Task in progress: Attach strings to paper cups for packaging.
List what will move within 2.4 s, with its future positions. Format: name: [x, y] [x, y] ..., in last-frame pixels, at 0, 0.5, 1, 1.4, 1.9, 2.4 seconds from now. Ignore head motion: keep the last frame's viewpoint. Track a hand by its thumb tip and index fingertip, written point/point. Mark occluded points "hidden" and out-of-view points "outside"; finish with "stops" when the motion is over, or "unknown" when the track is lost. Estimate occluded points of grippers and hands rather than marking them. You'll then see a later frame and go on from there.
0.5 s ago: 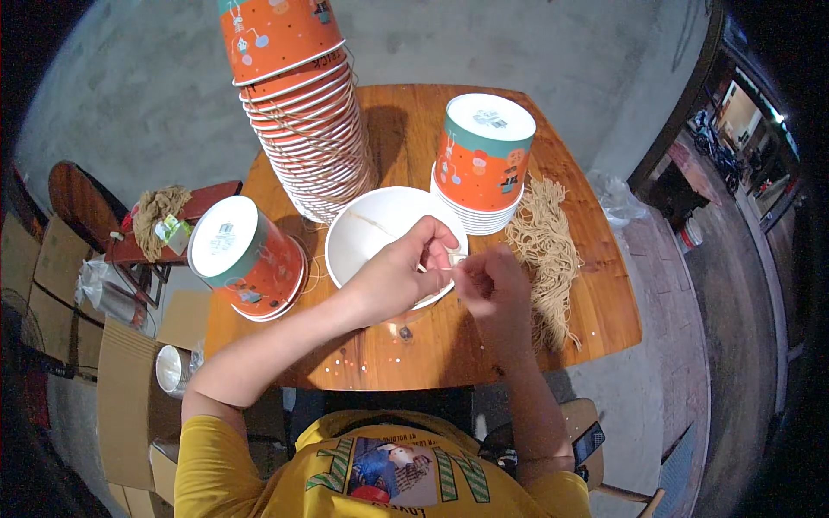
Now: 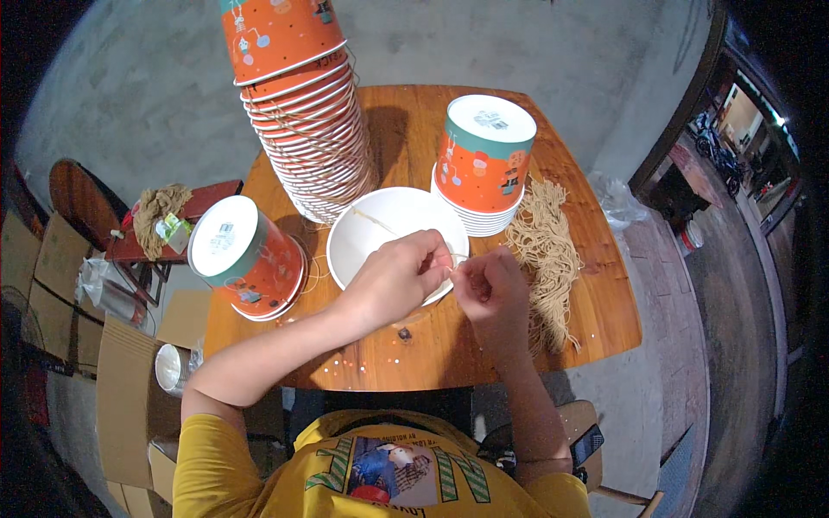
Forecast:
beige twine string: [451, 258] [454, 265] [459, 268] stops
left hand: [444, 272]/[438, 268] [450, 276]/[448, 260] [454, 272]/[451, 242] [455, 276]/[452, 244] [454, 276]/[452, 249] [443, 282]/[449, 260]

